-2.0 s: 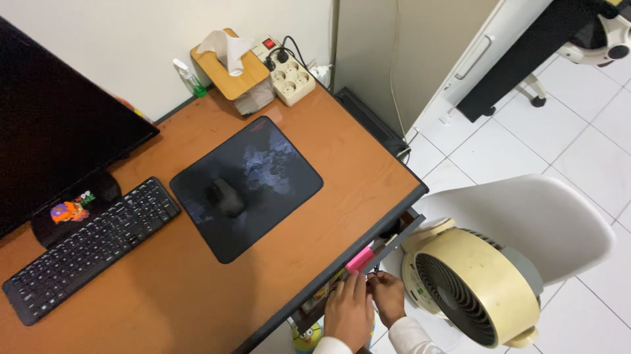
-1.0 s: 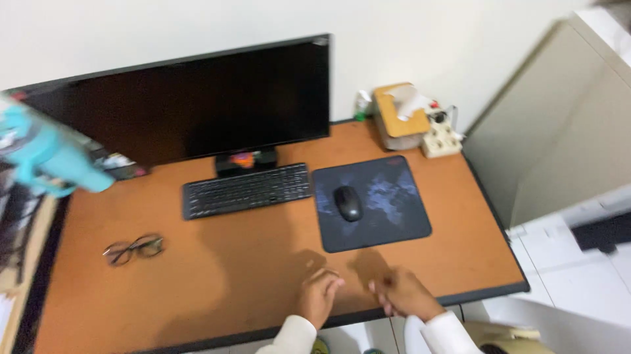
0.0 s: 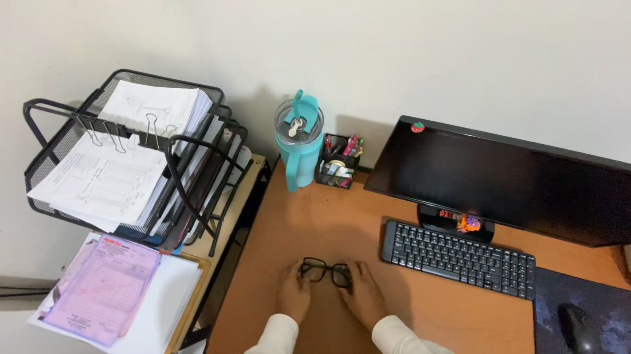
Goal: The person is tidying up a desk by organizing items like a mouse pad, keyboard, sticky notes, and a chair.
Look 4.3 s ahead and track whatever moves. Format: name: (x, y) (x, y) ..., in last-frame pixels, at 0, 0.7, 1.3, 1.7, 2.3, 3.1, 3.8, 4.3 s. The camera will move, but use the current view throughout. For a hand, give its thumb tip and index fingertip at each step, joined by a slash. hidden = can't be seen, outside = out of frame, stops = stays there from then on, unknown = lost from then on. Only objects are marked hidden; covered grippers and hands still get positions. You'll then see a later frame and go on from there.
black mesh pen organizer: (337, 165) (341, 163) (338, 208) (339, 222) stops
pink patterned pen: (350, 146) (350, 146) (350, 146) (350, 146) (350, 146) (347, 195) (344, 209) (363, 179)
red pen: (328, 146) (328, 146) (328, 146) (328, 146) hidden hidden hidden (328, 196)
left hand: (304, 278)/(298, 260) (302, 277)/(302, 258) (295, 263)/(291, 248) (307, 223)/(308, 206) (343, 209)/(348, 201) (330, 198)/(328, 196) (329, 210)/(328, 201) (320, 193)/(315, 188)
right hand: (340, 290)/(349, 259) (349, 191)/(354, 176) (351, 232)/(349, 224) (363, 226)/(364, 221) (359, 219)/(360, 210) (352, 194)/(354, 179) (342, 218)/(337, 205) (364, 174)/(365, 171)

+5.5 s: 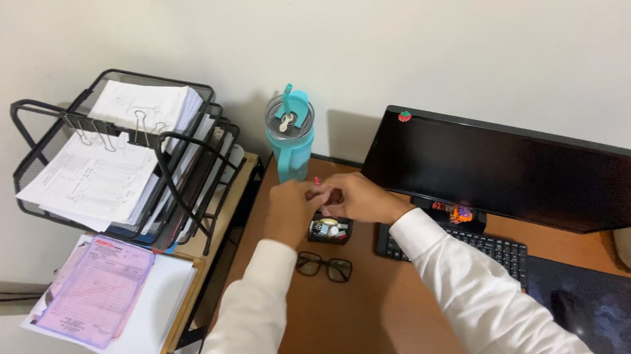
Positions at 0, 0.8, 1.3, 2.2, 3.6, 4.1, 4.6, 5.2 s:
pink patterned pen: (317, 183) (336, 198) (336, 200) (324, 194) hidden (317, 198) stops
purple pen: hidden hidden (349, 185) (358, 197) hidden (346, 200) stops
left hand: (326, 195)/(320, 188) (338, 180)/(332, 177) (322, 211)/(300, 192) (329, 203)/(327, 198) (325, 190)/(329, 188) (319, 194)/(314, 174) (312, 239)/(311, 226) (313, 242)/(312, 228)
right hand: (325, 212)/(318, 199) (345, 196)/(343, 187) (344, 196)/(344, 187) (352, 201)/(353, 192) (344, 206)/(345, 203) (371, 194)/(372, 191) (332, 237)/(331, 227) (333, 233)/(324, 226)

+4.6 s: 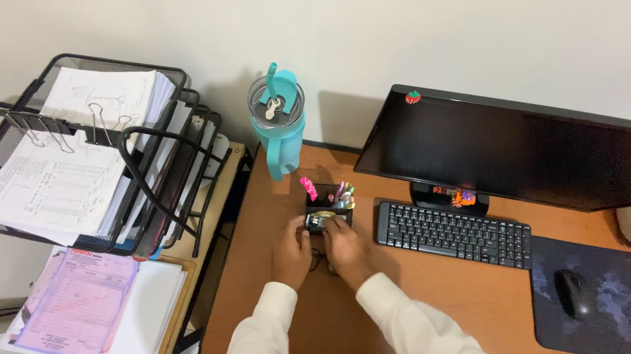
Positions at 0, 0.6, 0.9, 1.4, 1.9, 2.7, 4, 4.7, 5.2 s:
black mesh pen organizer: (328, 205) (328, 205) (328, 205) (328, 205) (328, 205) (328, 205) (326, 152) (328, 149) (324, 142)
light blue stapler: (317, 222) (314, 224) (322, 223) (320, 255) (321, 223) (310, 134) stops
left hand: (306, 232)/(304, 219) (306, 235)/(305, 220) (300, 240)/(298, 224) (325, 265)/(318, 242) (317, 231)/(314, 210) (304, 260)/(293, 236) (319, 201)/(301, 166) (319, 198)/(300, 163) (299, 211)/(292, 188)
right hand: (327, 230)/(325, 219) (327, 226)/(317, 218) (336, 236)/(320, 217) (346, 255)/(335, 252) (343, 261)/(338, 263) (348, 258)/(348, 253) (331, 203)/(349, 172) (332, 205)/(348, 172) (340, 216)/(345, 197)

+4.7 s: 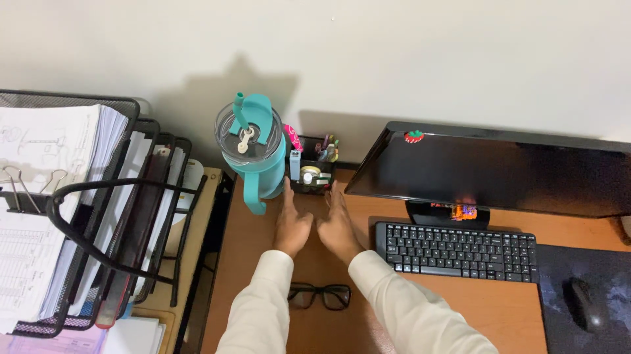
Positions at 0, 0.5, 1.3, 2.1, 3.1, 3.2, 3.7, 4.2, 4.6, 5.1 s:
black-framed eyeglasses: (319, 296) (319, 296) (312, 241) (312, 195) (308, 197) (308, 197) (303, 198) (313, 205) stops
teal tumbler with straw: (254, 154) (254, 154) (254, 154) (254, 154) (247, 137) (247, 136) (263, 150) stops
left hand: (308, 216)/(283, 177) (287, 232)/(277, 207) (293, 245)/(282, 228) (286, 214)/(277, 197) (222, 175)/(217, 159) (223, 176)/(217, 160) (240, 229)/(216, 211) (265, 250)/(255, 242) (280, 293)/(276, 270) outside
right hand: (322, 220)/(337, 182) (333, 232)/(336, 208) (337, 242)/(337, 235) (340, 216)/(343, 197) (329, 217)/(343, 191) (324, 215)/(339, 186) (320, 211)/(330, 182) (331, 230)/(343, 215) (371, 270)/(363, 242) outside

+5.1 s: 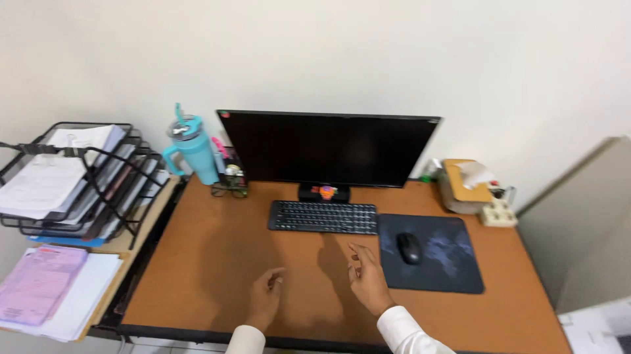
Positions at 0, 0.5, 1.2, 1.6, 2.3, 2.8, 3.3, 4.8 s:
left hand: (279, 280)/(282, 271) (342, 298)/(345, 290) (436, 313)/(437, 279) (375, 341)/(366, 313) outside outside outside outside
right hand: (351, 266)/(350, 243) (407, 296)/(412, 273) (433, 268)/(400, 272) (543, 322)/(506, 299) outside outside outside outside

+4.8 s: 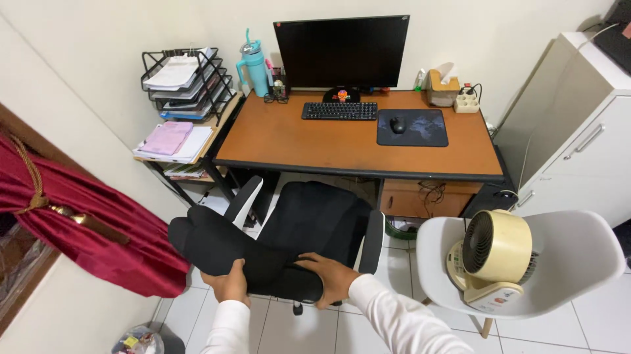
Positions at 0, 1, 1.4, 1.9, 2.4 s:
black office chair: (281, 251) (273, 186) (281, 182) (286, 177) (286, 177)
left hand: (242, 263)/(201, 269) (252, 193)/(247, 202) (258, 188)/(254, 198) (316, 162)/(309, 153) (367, 118)/(375, 115)
right hand: (320, 306)/(294, 261) (314, 216)/(295, 186) (317, 208)/(306, 172) (373, 147)/(370, 139) (398, 143)/(396, 130)

